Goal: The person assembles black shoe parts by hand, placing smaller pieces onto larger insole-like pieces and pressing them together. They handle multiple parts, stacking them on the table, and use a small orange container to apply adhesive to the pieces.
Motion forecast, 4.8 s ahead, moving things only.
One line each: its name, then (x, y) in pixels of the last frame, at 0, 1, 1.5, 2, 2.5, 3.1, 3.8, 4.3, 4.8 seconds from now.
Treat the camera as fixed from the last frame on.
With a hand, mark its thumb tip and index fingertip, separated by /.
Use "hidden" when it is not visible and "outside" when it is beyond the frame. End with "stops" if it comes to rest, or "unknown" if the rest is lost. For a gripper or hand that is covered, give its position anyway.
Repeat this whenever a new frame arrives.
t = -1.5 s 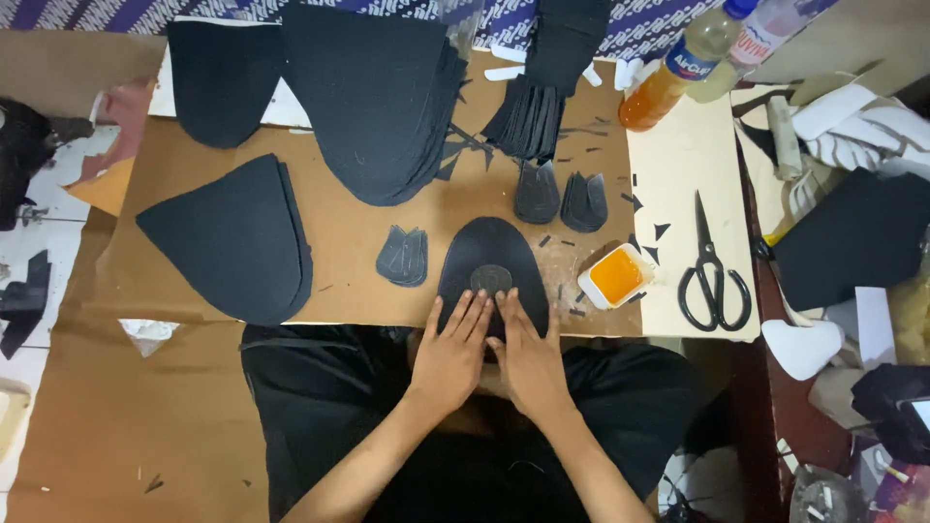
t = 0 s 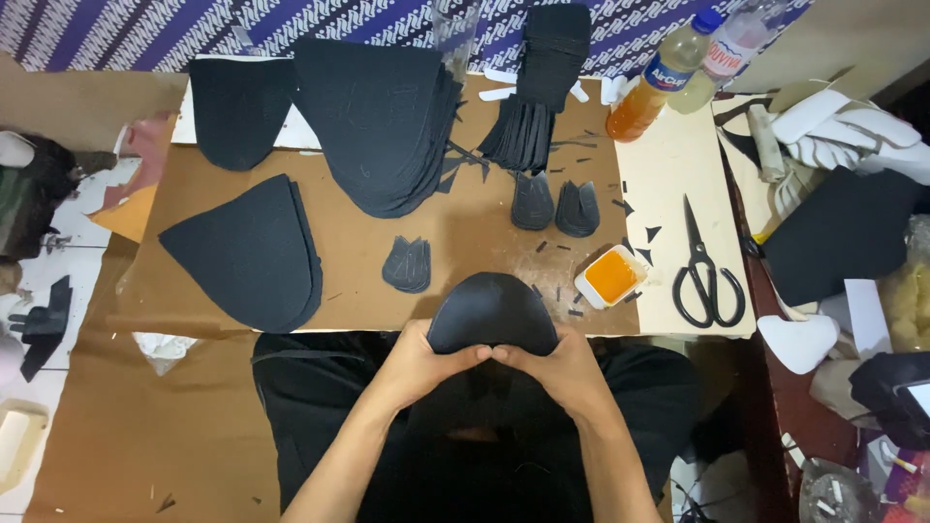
large black shoe piece with glued patch: (491, 334) (486, 351) (486, 319) (492, 270) (493, 265) (489, 260) (492, 285) (469, 334) (473, 344)
left hand: (485, 357)/(475, 354) (480, 412)/(468, 343) (478, 368)/(455, 305) (483, 304)/(471, 253) (496, 315)/(499, 276) (491, 314)/(480, 280) (458, 323)/(410, 265) (460, 340)/(452, 333) (468, 362)/(461, 351)
right hand: (492, 352)/(504, 336) (484, 407)/(496, 354) (491, 372)/(504, 315) (509, 302)/(550, 249) (509, 324)/(503, 288) (502, 296)/(529, 258) (528, 302)/(535, 291) (495, 367)/(513, 316) (479, 366)/(493, 345)

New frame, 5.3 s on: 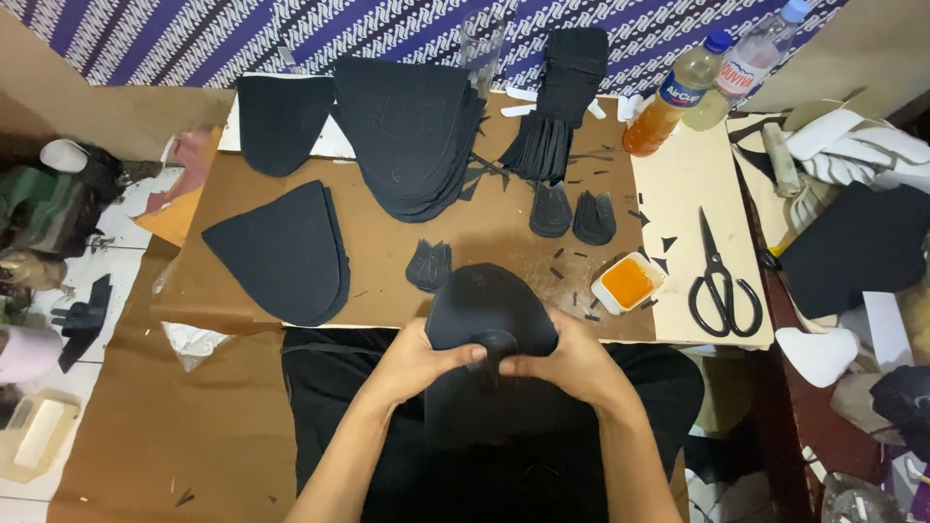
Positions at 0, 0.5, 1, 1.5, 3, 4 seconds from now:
large black shoe piece with glued patch: (494, 349) (486, 342) (498, 320) (502, 352) (495, 326) (312, 203)
left hand: (483, 355)/(478, 337) (461, 316)/(450, 294) (434, 322)/(447, 291) (477, 379)/(464, 371) (493, 327)/(467, 300) (323, 245)/(283, 248)
right hand: (500, 368)/(513, 330) (543, 360)/(532, 315) (526, 328)/(550, 300) (523, 362)/(537, 326) (496, 327)/(522, 303) (509, 283)/(525, 256)

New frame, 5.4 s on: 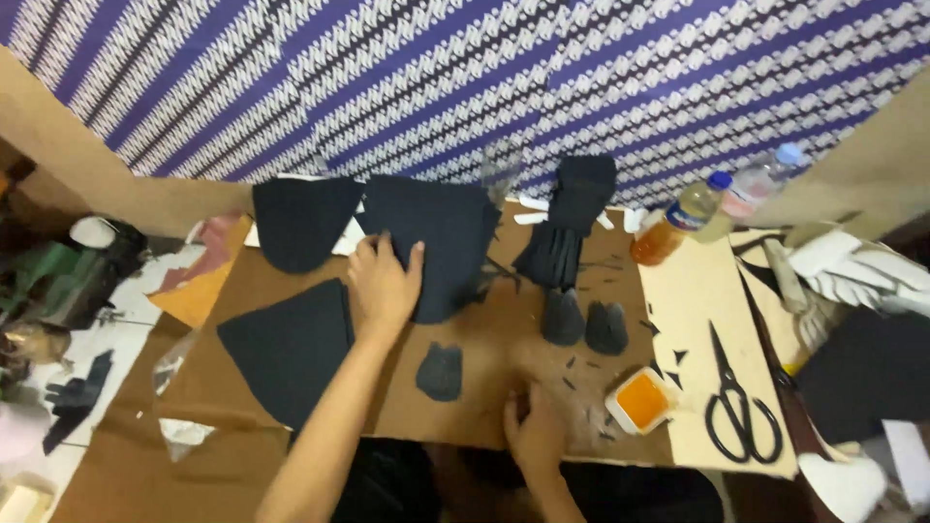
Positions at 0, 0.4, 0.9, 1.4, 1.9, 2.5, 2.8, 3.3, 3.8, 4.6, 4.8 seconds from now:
large plain black shoe piece: (427, 243) (427, 243) (427, 243) (427, 243) (425, 244) (418, 229) (471, 296) (435, 220) (429, 247) stops
left hand: (414, 247)/(384, 231) (423, 246)/(368, 227) (422, 250)/(365, 225) (411, 249)/(366, 232) (411, 249)/(368, 233) (419, 243)/(377, 219) (459, 329)/(447, 313) (423, 248)/(394, 226) (410, 279)/(379, 261) (436, 391)/(440, 383) (435, 378)/(440, 368)
right hand: (514, 399)/(521, 395) (525, 410)/(522, 390) (520, 408)/(528, 388) (609, 429)/(631, 409) (613, 420)/(642, 406) (640, 417)/(648, 415) (637, 429)/(645, 433) (640, 433)/(650, 423) (641, 437)/(650, 426) (637, 444)/(646, 430) (640, 446)/(649, 429)

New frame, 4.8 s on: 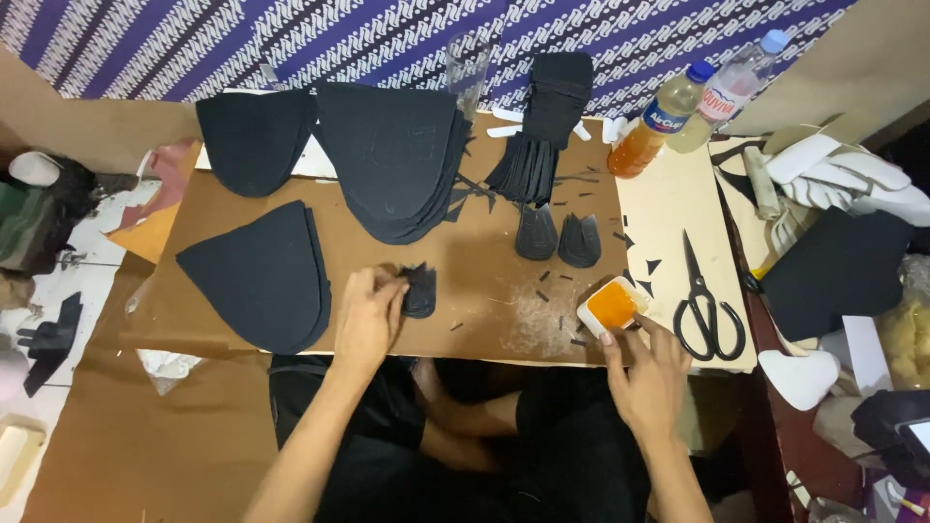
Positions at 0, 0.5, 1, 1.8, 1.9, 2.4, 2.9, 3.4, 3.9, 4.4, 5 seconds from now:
small black tulip-shaped piece: (416, 286) (494, 312) stops
left hand: (404, 289)/(409, 280) (489, 330)/(483, 335) (497, 336)/(496, 318) (490, 329)/(486, 316) (489, 330)/(485, 316) (490, 329)/(485, 316) (490, 329)/(485, 318) (488, 330)/(479, 321) stops
right hand: (606, 340)/(617, 326) (605, 336)/(616, 341) (606, 338)/(618, 336) (509, 326)/(497, 301) (508, 321)/(498, 298) (513, 326)/(500, 298) (515, 318)/(502, 291) (513, 351)/(495, 323) (510, 329)/(487, 301) (511, 313)/(487, 287) (521, 292)/(493, 280)

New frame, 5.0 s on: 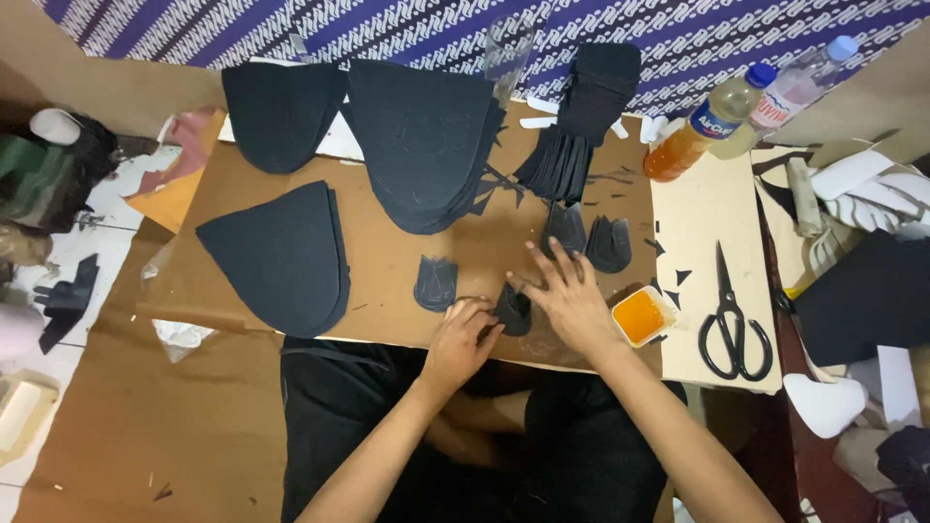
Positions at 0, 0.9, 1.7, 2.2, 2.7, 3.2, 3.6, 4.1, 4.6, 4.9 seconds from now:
left hand: (503, 327)/(495, 325) (492, 324)/(490, 326) (481, 322)/(488, 327) (475, 321)/(485, 327) stops
right hand: (542, 294)/(515, 280) (545, 315)/(514, 302) (521, 340)/(501, 301) (534, 342)/(504, 334) (520, 352)/(500, 320) (530, 346)/(516, 311) (529, 358)/(510, 323) (562, 354)/(566, 335) (619, 332)/(627, 334) (648, 346)/(648, 340)

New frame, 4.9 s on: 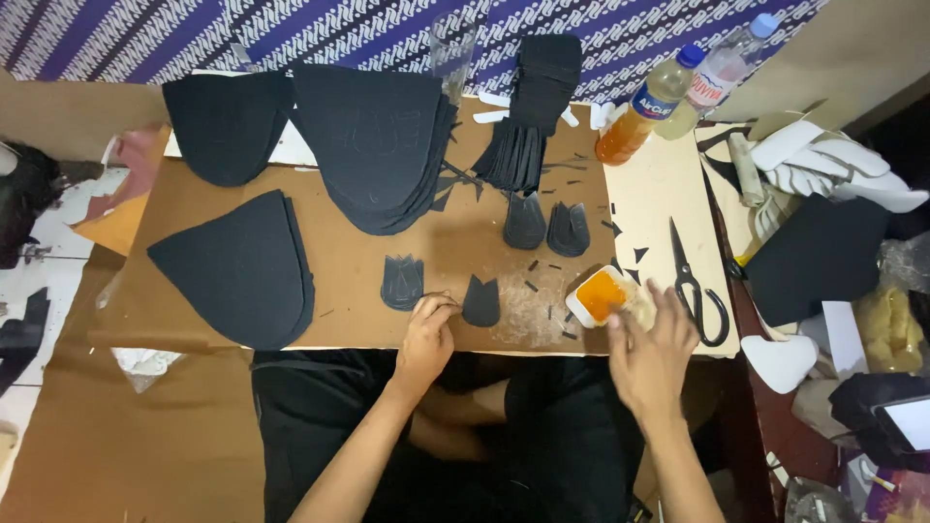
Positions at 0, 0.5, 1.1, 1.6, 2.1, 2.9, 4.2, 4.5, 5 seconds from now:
left hand: (439, 317)/(463, 314) (439, 318)/(464, 311) (440, 316)/(466, 307) (442, 317)/(466, 307) (442, 316)/(466, 307) (442, 316)/(467, 306) (443, 313)/(465, 305) (447, 305)/(453, 291) (445, 290)/(447, 290)
right hand: (612, 320)/(612, 314) (535, 335)/(529, 325) (509, 351)/(488, 324) (490, 351)/(475, 324) (499, 354)/(485, 327) (484, 357)/(474, 324) (512, 343)/(514, 315) (520, 320)/(527, 293) (523, 315)/(526, 295)

